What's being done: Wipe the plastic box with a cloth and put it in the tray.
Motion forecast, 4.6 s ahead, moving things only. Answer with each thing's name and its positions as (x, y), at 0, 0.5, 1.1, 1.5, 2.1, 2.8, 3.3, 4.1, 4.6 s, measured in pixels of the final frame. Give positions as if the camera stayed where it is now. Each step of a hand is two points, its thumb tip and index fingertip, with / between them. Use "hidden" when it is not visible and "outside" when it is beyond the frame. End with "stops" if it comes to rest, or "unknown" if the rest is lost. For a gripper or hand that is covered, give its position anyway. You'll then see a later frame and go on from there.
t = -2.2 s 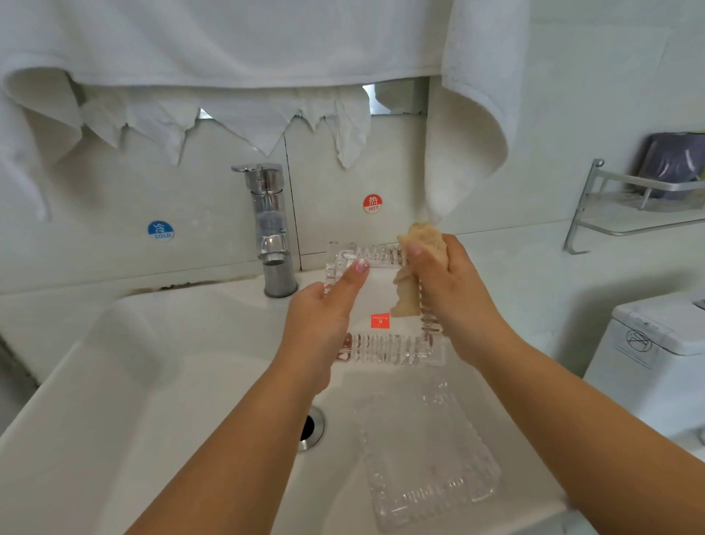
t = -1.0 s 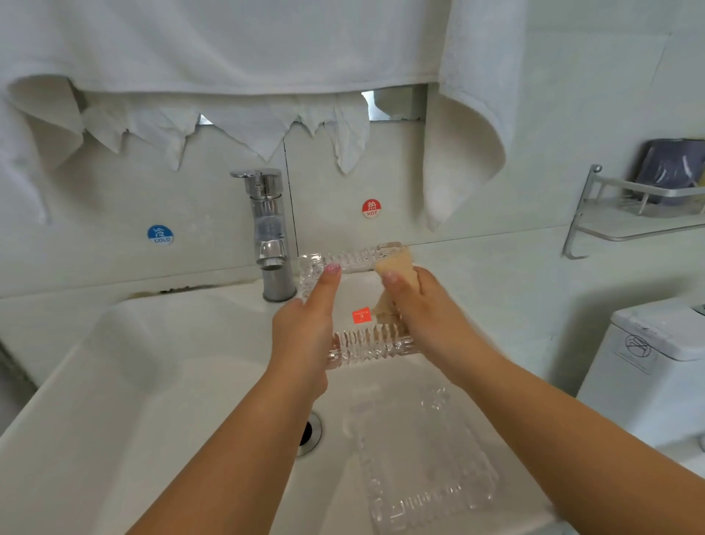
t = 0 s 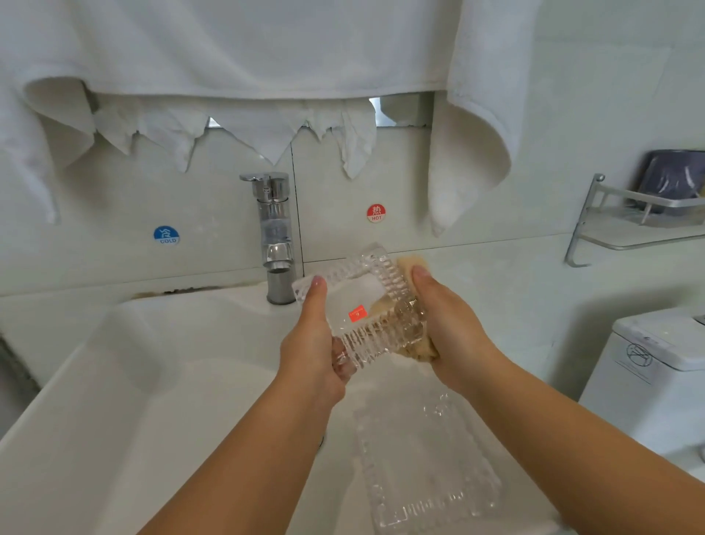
clear ribbed square box with red sticker: (360, 306) (392, 315) (370, 321) (385, 315) (380, 307) (364, 309) (382, 321) (392, 324) (396, 321)
beige cloth: (410, 309) (442, 296) (403, 275) (418, 294) (419, 297) (416, 307) (440, 327) (432, 287) (431, 299)
left hand: (323, 271)/(346, 304) (356, 282)/(369, 295) (346, 263)/(346, 303) (356, 261)/(345, 308) (344, 255)/(336, 303) (332, 264)/(346, 300) (346, 276)/(365, 311) (377, 280)/(375, 294) (377, 276)/(371, 289)
right hand: (410, 264)/(379, 293) (435, 268)/(429, 280) (400, 268)/(402, 248) (429, 249)/(391, 284) (427, 244)/(381, 280) (411, 269)/(389, 292) (447, 284)/(420, 294) (455, 254)/(415, 264) (452, 264)/(410, 293)

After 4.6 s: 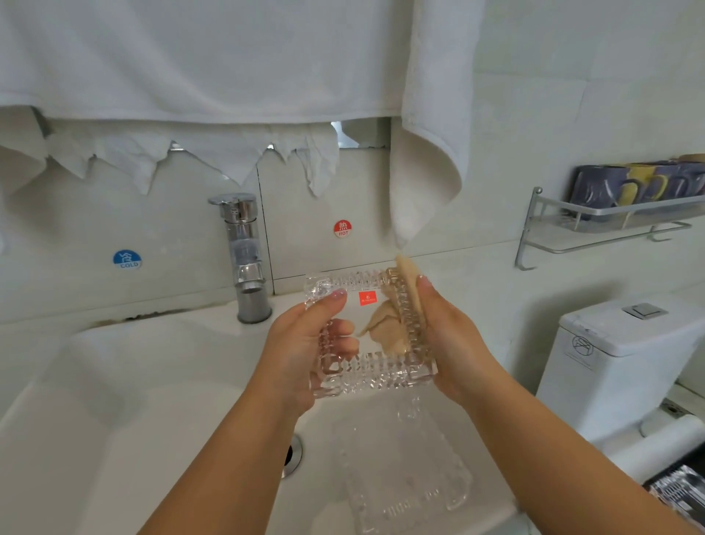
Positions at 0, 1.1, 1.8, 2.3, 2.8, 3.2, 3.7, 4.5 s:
clear ribbed square box with red sticker: (368, 332) (347, 322) (368, 318) (359, 317) (340, 345) (345, 371) (346, 338) (349, 336)
beige cloth: (399, 309) (393, 360) (399, 302) (397, 283) (340, 279) (346, 305) (380, 318) (422, 316)
left hand: (348, 291)/(343, 303) (347, 290)/(336, 297) (345, 288)/(350, 298) (322, 276)/(355, 287) (338, 278)/(364, 292) (350, 295)/(374, 316) (341, 294)/(358, 317) (337, 301)/(351, 322)
right hand: (416, 276)/(379, 304) (401, 322)/(364, 315) (401, 282)/(386, 293) (402, 290)/(405, 264) (353, 301)/(338, 255) (351, 331)/(337, 274) (380, 299)/(371, 271) (419, 236)/(436, 216)

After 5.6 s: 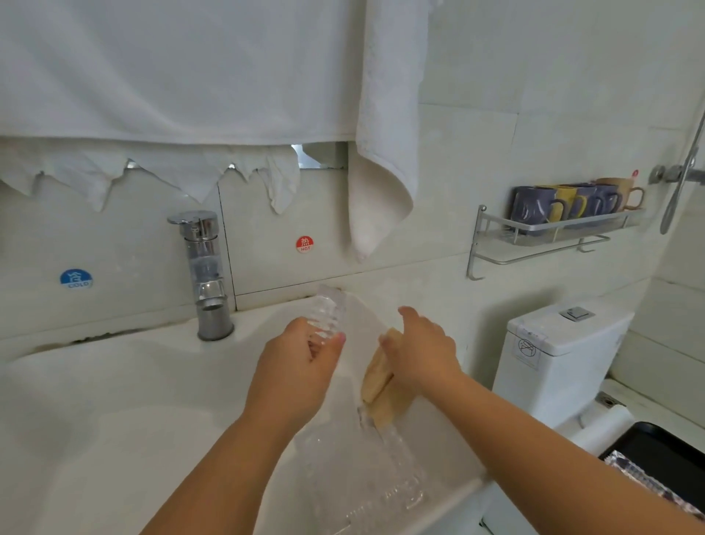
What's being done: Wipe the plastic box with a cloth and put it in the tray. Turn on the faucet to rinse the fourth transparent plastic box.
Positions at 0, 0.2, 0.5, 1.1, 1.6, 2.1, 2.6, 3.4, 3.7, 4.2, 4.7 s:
clear ribbed square box with red sticker: (327, 314) (357, 328) (337, 343) (497, 346) outside (688, 436) (658, 456) (669, 453) (669, 453) hidden hidden
left hand: (336, 324)/(326, 336) (365, 338)/(344, 316) (351, 389)/(322, 359) (452, 351)/(454, 354) (651, 391)/(651, 392) (650, 412)/(639, 417) (621, 436)/(615, 432) (606, 377)/(605, 377) (576, 311)/(575, 311) (337, 318)/(338, 325) (246, 415)/(245, 423)
right hand: (385, 328)/(397, 315) (374, 289)/(354, 334) (348, 335)/(336, 330) (528, 346)/(522, 346) outside outside (686, 469)/(700, 477) (704, 433)/(688, 435) (678, 351)/(658, 356) (439, 310)/(417, 322) (293, 393)/(291, 397)

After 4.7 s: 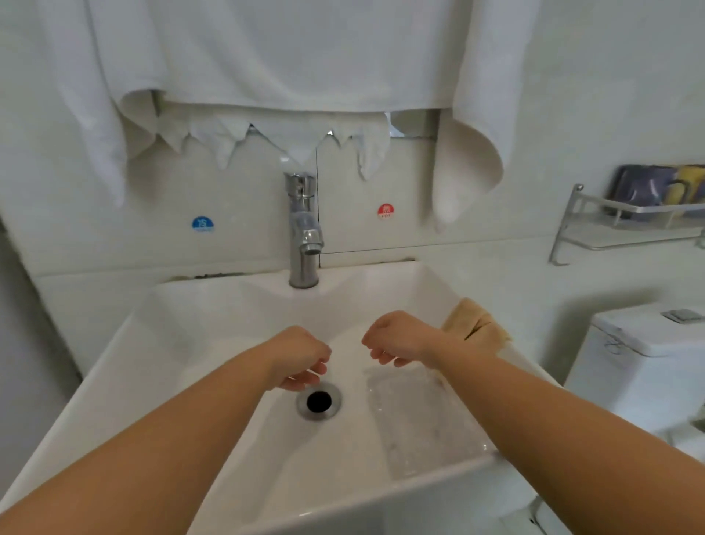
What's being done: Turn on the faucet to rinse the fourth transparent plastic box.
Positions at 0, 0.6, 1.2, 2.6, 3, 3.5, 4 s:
clear ribbed square box: (424, 419) (425, 420) (320, 356) (278, 315) (288, 323) (291, 326) (291, 328)
left hand: (329, 353)/(327, 361) (386, 390)/(370, 397) (287, 335)/(286, 345) (256, 332)/(258, 334) (263, 334)/(268, 338) stops
right hand: (370, 342)/(366, 347) (385, 388)/(387, 382) (330, 309)/(351, 317) (295, 185)/(282, 164) (300, 182)/(277, 173) (304, 176)/(277, 174) (347, 208)/(344, 203)

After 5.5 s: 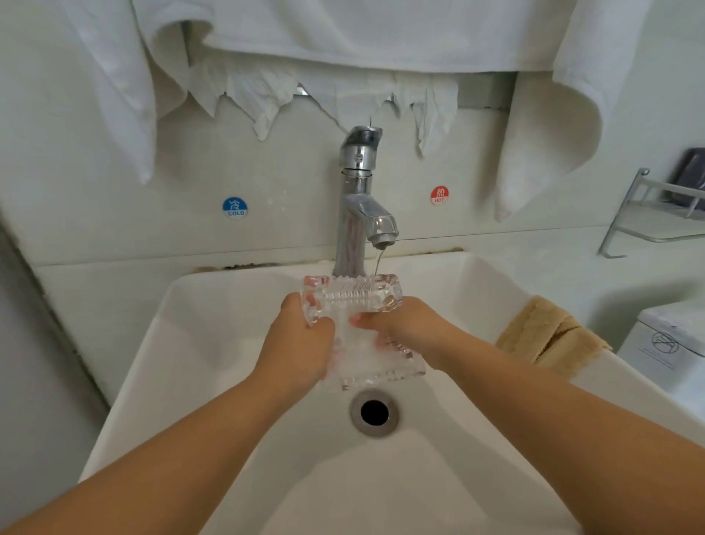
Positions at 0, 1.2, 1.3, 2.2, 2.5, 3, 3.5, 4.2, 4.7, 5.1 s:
clear ribbed square box: (361, 331) (363, 330) (360, 329) (347, 320) (355, 319) (348, 311) (358, 319) (346, 331) (345, 319) (342, 314)
left hand: (321, 318)/(326, 304) (324, 320)/(331, 301) (320, 319)/(328, 301) (307, 308)/(319, 295) (323, 307)/(328, 292) (325, 306)/(314, 292) (326, 319)/(329, 318) (327, 324)/(326, 322) (322, 321)/(325, 317) (321, 316)/(326, 312)
right hand: (346, 313)/(363, 328) (358, 291)/(376, 319) (369, 285)/(377, 318) (354, 305)/(362, 307) (371, 275)/(388, 313) (362, 288)/(370, 317) (367, 302)/(384, 304) (375, 302)/(372, 300) (358, 310)/(364, 298) (359, 303)/(353, 316)

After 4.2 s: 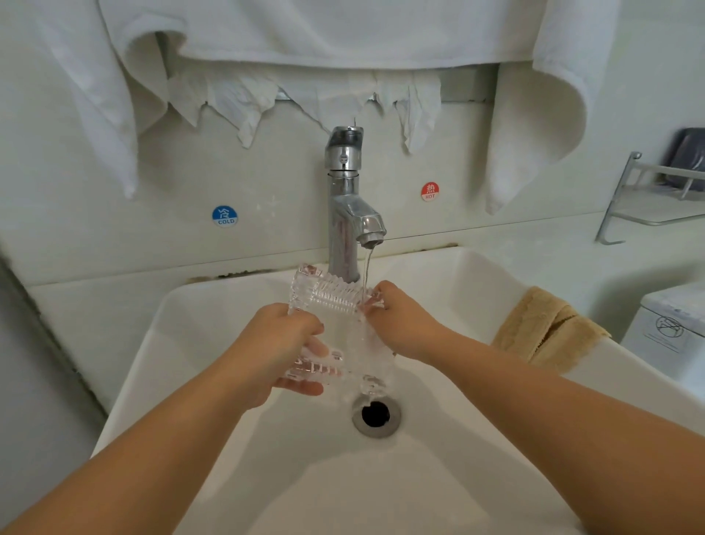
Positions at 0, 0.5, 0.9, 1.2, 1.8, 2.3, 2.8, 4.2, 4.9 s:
clear ribbed square box: (342, 332) (340, 321) (336, 316) (339, 317) (342, 321) (337, 318) (338, 322) (351, 327) (342, 321)
right hand: (370, 301)/(367, 300) (353, 311)/(359, 299) (354, 304)/(348, 317) (348, 298)/(347, 314) (354, 296)/(355, 319) (338, 310)/(343, 314) (335, 323)/(338, 319) (363, 299)/(371, 293) (348, 331)/(338, 314)

